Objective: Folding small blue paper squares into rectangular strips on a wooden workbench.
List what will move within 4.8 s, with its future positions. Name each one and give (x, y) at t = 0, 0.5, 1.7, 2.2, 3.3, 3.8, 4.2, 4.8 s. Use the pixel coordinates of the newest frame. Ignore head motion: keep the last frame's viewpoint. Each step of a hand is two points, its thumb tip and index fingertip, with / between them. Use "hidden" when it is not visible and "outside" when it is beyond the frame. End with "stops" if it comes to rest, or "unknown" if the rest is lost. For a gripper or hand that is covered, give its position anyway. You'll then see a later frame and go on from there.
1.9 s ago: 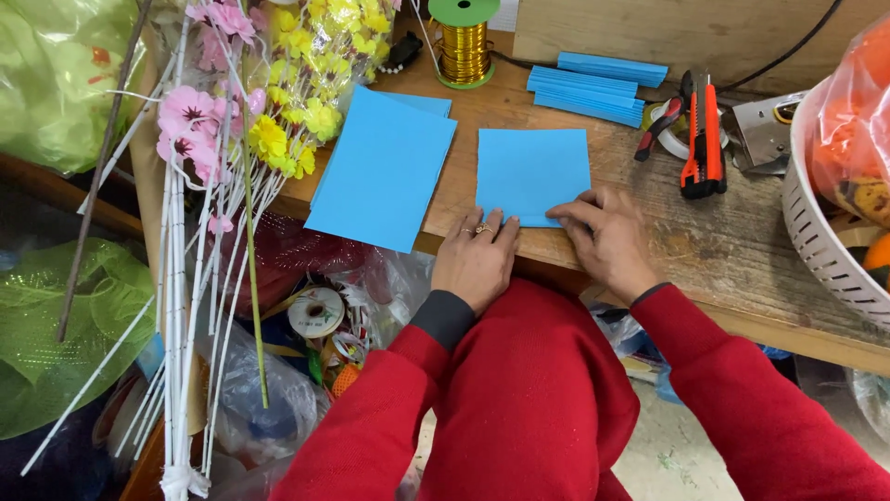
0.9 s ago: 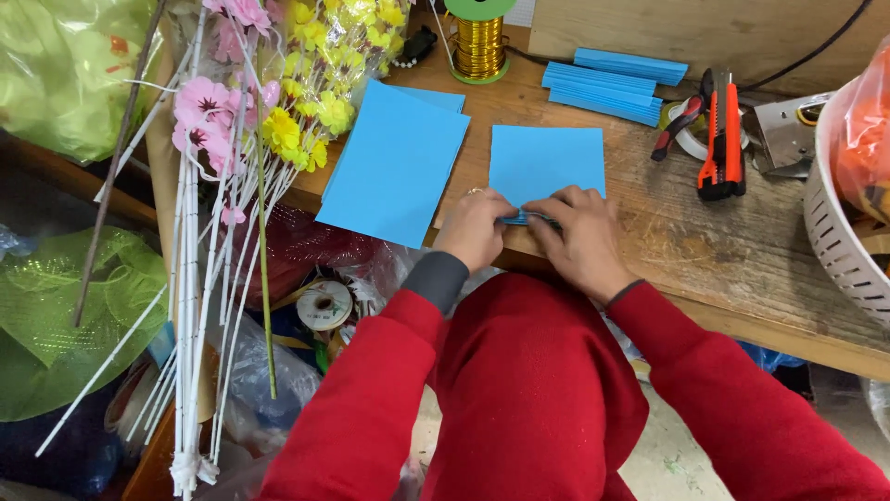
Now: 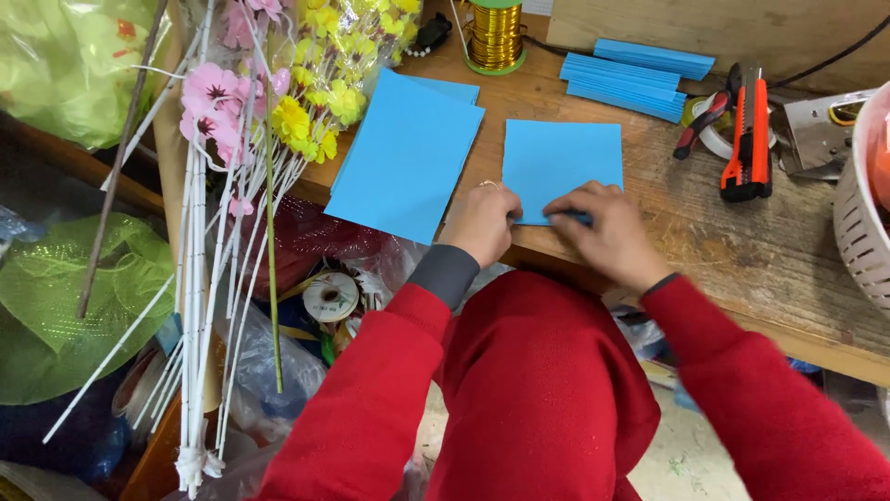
left hand: (508, 219)/(516, 217) (512, 238)/(546, 214) (546, 216)/(542, 216) (546, 217)/(542, 213) (552, 220)/(548, 215) (585, 210)/(550, 172) (514, 215)/(507, 176) (489, 211)/(481, 174)
right hand: (555, 220)/(548, 211) (605, 225)/(594, 212) (595, 228)/(595, 220) (593, 229)/(588, 215) (615, 257)/(604, 230) (622, 257)/(611, 227) (621, 256)/(609, 226) (639, 249)/(638, 211)

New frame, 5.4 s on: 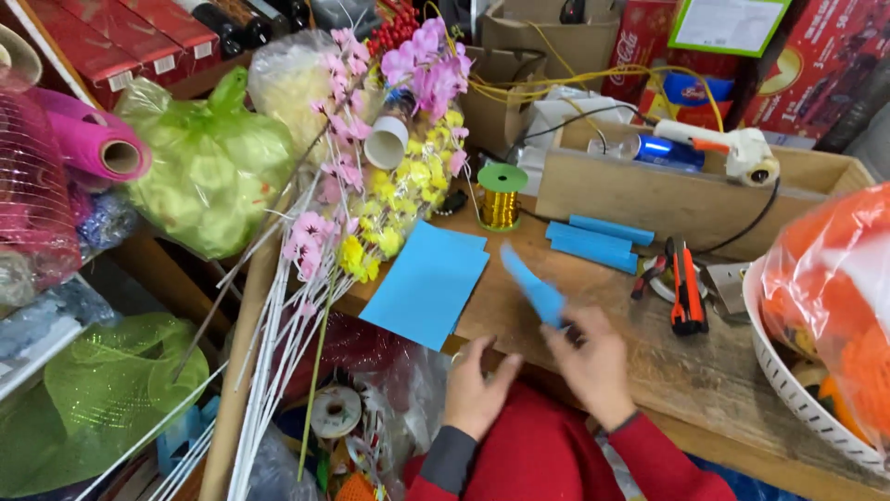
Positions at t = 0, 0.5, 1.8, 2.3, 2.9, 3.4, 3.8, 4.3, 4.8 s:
blue paper sheet with pleated edge: (535, 288) (557, 301) (544, 305) (544, 302) (542, 303) (548, 307) (550, 307) (541, 312) (557, 283)
left hand: (519, 360)/(498, 336) (532, 340)/(533, 333) (527, 338)/(524, 336) (528, 339)/(528, 333) (527, 350)/(533, 331) (569, 379)/(577, 341) (513, 364)/(519, 326) (495, 355)/(473, 311) (540, 336)/(539, 307)
right hand: (552, 331)/(554, 318) (564, 331)/(554, 351) (567, 339)/(564, 330) (560, 348)/(543, 333) (588, 364)/(578, 343) (602, 368)/(591, 349) (606, 369)/(595, 351) (527, 359)/(529, 334) (576, 299)/(581, 297)

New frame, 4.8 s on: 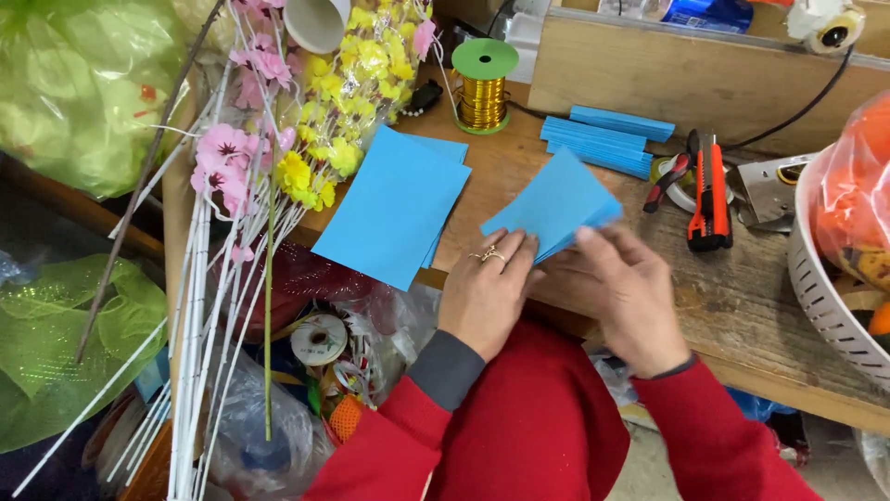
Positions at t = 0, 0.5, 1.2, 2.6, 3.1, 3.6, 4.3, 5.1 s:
blue paper sheet with pleated edge: (556, 206) (538, 237) (541, 240) (539, 240) (535, 237) (538, 239) (536, 251) (547, 240)
left hand: (535, 273)/(534, 238) (523, 272)/(534, 257) (526, 275)/(525, 270) (523, 277)/(522, 276) (583, 309)/(574, 280) (535, 312)/(540, 270) (471, 291)/(449, 248) (523, 275)/(534, 264)
right hand: (582, 229)/(587, 224) (575, 277)/(569, 266) (578, 274)/(575, 264) (581, 303)/(568, 278) (597, 306)/(588, 281) (602, 306)/(589, 275) (526, 300)/(525, 275) (608, 281)/(641, 250)

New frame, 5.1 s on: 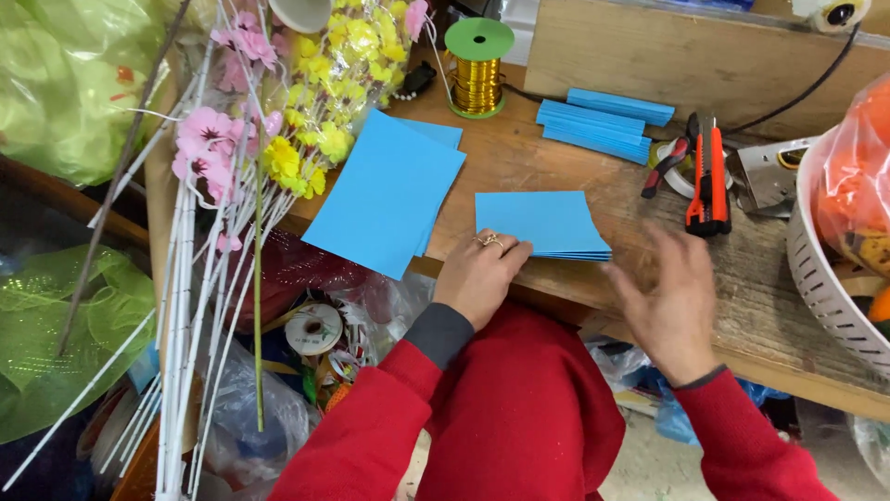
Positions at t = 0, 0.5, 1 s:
right hand: (600, 266)/(634, 235) (569, 256)/(569, 245) (569, 258)/(569, 254)

